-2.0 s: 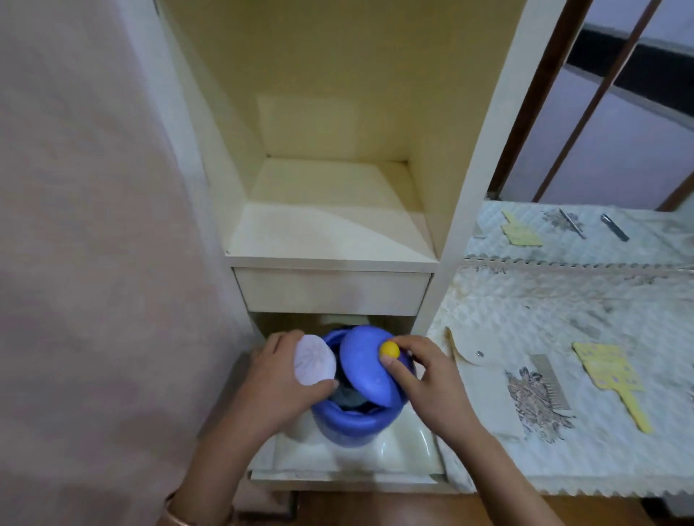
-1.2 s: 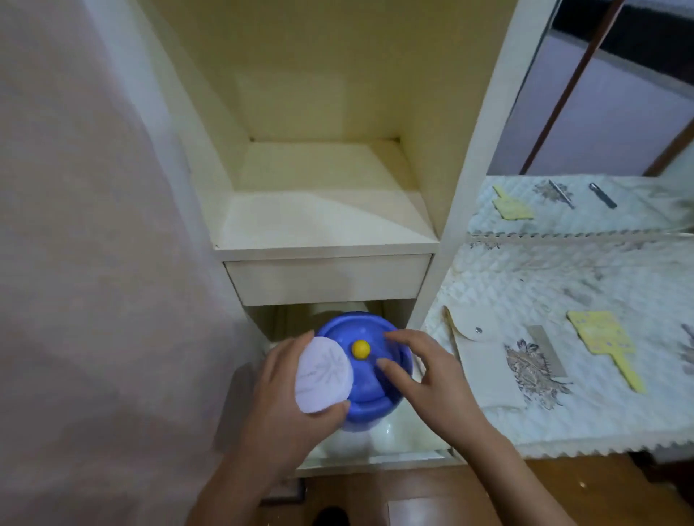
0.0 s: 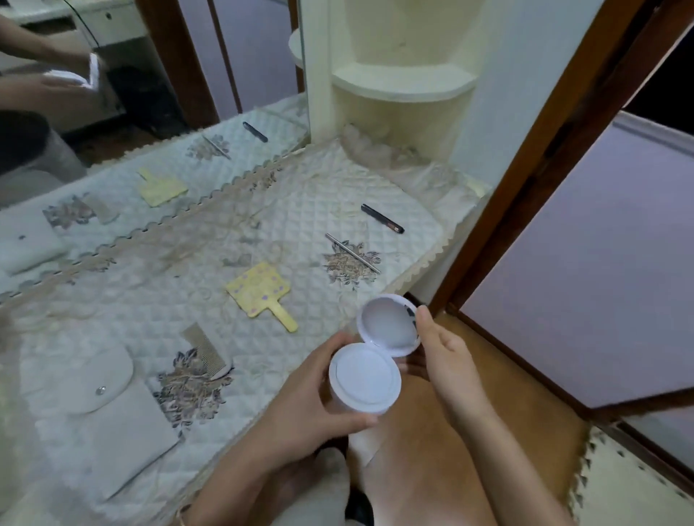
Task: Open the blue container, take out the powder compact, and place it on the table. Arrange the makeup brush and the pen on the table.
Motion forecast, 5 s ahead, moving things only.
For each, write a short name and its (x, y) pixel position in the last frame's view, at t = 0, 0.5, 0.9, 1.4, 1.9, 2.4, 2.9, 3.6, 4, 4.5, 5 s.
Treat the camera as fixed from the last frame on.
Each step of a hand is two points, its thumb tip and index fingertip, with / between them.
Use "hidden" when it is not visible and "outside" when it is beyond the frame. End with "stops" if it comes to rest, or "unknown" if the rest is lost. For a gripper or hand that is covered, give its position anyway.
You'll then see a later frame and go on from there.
round white powder compact: (371, 367) (341, 245) (327, 254) (317, 258) (309, 257) stops
slim pink-silver makeup brush: (352, 253) (352, 253) (352, 253) (352, 253) (355, 258) (335, 233) (378, 243) (350, 250) stops
small pink brush cap: hidden hidden hidden hidden hidden (316, 218) (306, 202) hidden hidden (332, 248) (332, 248)
black makeup pen: (382, 218) (382, 218) (382, 218) (382, 218) (382, 218) (382, 218) (382, 218) (365, 206) (353, 206) (373, 222) (370, 228)
short black pen cap: hidden hidden hidden hidden hidden hidden hidden hidden (340, 200) (299, 190) (349, 227)
left hand: (381, 424)/(371, 348) (350, 275)/(335, 225) (350, 271)/(317, 259) (339, 280)/(307, 269) (332, 269)/(292, 255) (316, 220)/(328, 212) (300, 194)/(300, 194) (333, 240)/(332, 243) (336, 213)/(338, 212) (296, 188)/(304, 191) (354, 223)/(348, 224)
right hand: (414, 306)/(388, 333) (368, 193)/(354, 213) (316, 208)/(322, 226) (300, 217)/(298, 225) (340, 249)/(351, 241) (340, 233)/(343, 232) (365, 236)/(369, 233) (362, 216)/(362, 207) (350, 208)/(343, 203) (356, 214)/(356, 216) (363, 218)/(357, 219)

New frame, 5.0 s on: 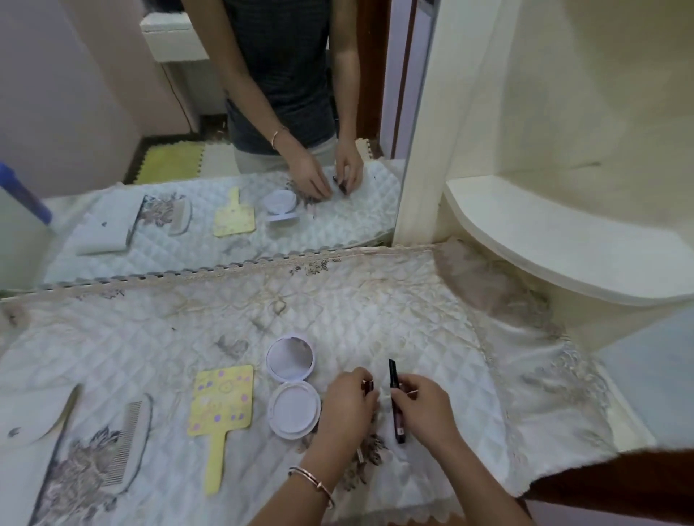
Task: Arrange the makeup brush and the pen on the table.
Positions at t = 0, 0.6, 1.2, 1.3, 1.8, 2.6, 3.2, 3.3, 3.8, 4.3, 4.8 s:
short black pen cap: (368, 385) (359, 398) stops
white snap-button pouch: (20, 456) (20, 456) (20, 456) (20, 456) (19, 468) outside outside outside outside outside outside
pair of silver makeup brushes: hidden hidden hidden hidden hidden hidden outside outside (78, 386) (92, 465) (60, 429)
left hand: (375, 385)/(371, 378) (340, 392)/(343, 391) (63, 505)/(57, 490) (33, 498)/(12, 478) (19, 456)/(2, 422) outside outside/(3, 467) outside/(16, 467) outside outside outside/(22, 475)
right hand: (392, 386)/(387, 379) (384, 385)/(382, 375) (183, 449)/(199, 430) (123, 465)/(145, 438) (51, 474)/(41, 423) outside outside outside (122, 338)/(125, 343) (60, 388)/(67, 381) (28, 439)/(3, 455)

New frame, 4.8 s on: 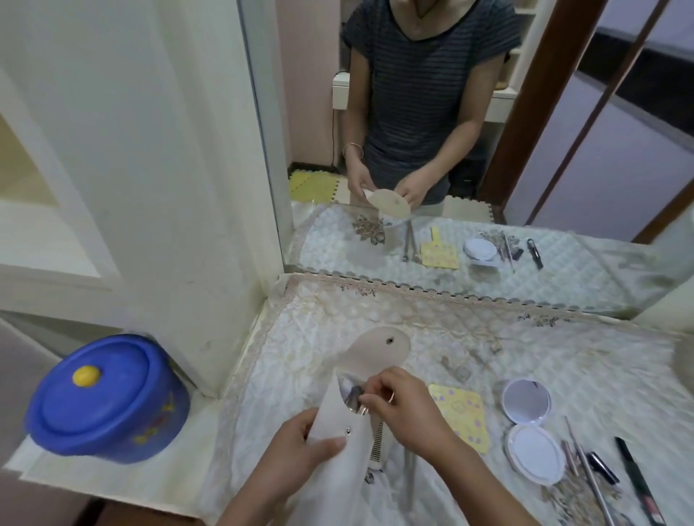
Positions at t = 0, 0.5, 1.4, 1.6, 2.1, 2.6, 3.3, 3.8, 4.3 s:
white snap-button pouch: (336, 461) (317, 454) (342, 460) (342, 463) (323, 438) (326, 431) (327, 425) stops
white comb: (378, 442) (378, 442) hidden hidden (375, 409) (364, 424) (371, 414) stops
pair of silver makeup brushes: (410, 477) (410, 477) (410, 477) (410, 477) (410, 477) (410, 477) (379, 358) (394, 386) (402, 393)
thin silver makeup brush: (363, 406) (436, 421) (420, 399) (420, 399) (420, 399) (420, 399) (420, 399) (421, 409) (424, 406)
left hand: (345, 446)/(348, 423) (325, 444)/(323, 426) (350, 435)/(357, 430) (349, 428)/(360, 430) (330, 396)/(320, 391) (339, 421)/(323, 370) (362, 422)/(359, 387) (404, 464)/(396, 443) (391, 463)/(388, 453)
right hand: (360, 394)/(368, 402) (453, 350)/(459, 346) (359, 425)/(350, 418) (353, 442)/(344, 432) (354, 454)/(360, 428) (368, 423)/(369, 412) (390, 433)/(391, 425) (418, 444)/(417, 410) (401, 442)/(403, 441)

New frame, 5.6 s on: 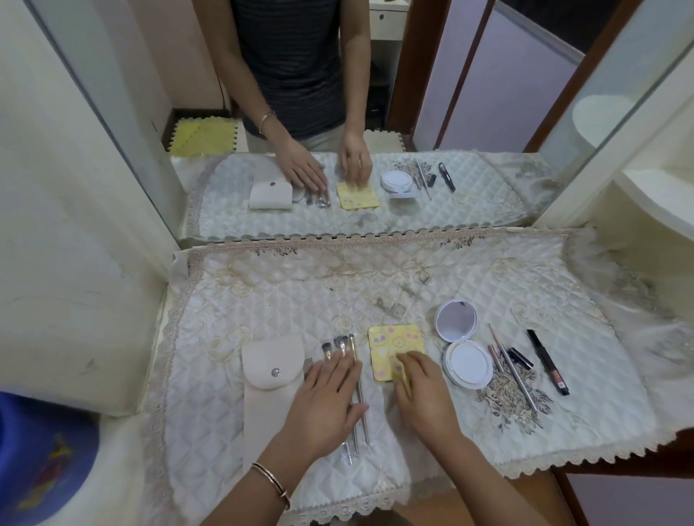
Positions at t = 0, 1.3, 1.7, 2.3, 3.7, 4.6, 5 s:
round white powder compact: (464, 348) (464, 348) (461, 345) (437, 357) (491, 346) stops
slim pink-silver makeup brush: (514, 372) (514, 372) (514, 372) (514, 372) (492, 376) (477, 363) (471, 358)
small pink brush cap: (496, 358) (496, 358) (496, 358) (496, 358) (468, 380) (468, 373) (467, 370)
black makeup pen: (548, 362) (548, 362) (548, 362) (548, 362) (548, 362) (544, 354) (533, 358)
yellow hand mirror: (397, 357) (390, 367) stops
left hand: (363, 398)/(351, 378) (367, 408)/(347, 384) (414, 403)/(387, 379) (410, 422)/(387, 385) (476, 409)/(469, 368) (521, 371)/(499, 355) (528, 372)/(517, 366)
right hand: (396, 384)/(396, 363) (394, 398)/(385, 362) (449, 381)/(469, 331) (419, 393)/(443, 343) (489, 370)/(489, 364) (546, 351)/(544, 336) (536, 360)/(529, 351)

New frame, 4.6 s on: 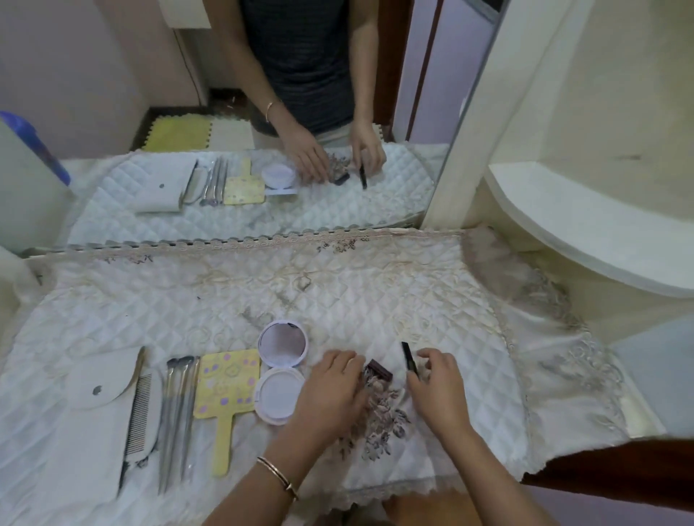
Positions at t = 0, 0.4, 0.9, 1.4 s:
black makeup pen: (412, 369) (400, 374) (356, 381) (347, 385)
short black pen cap: (378, 371) (380, 378) (356, 382) (332, 385)
left hand: (368, 389)/(360, 370) (381, 390)/(380, 382) (333, 406)/(339, 403) (337, 422)/(325, 390)
right hand: (409, 366)/(415, 349) (397, 376)/(395, 365) (353, 383)/(356, 369) (342, 389)/(347, 362)

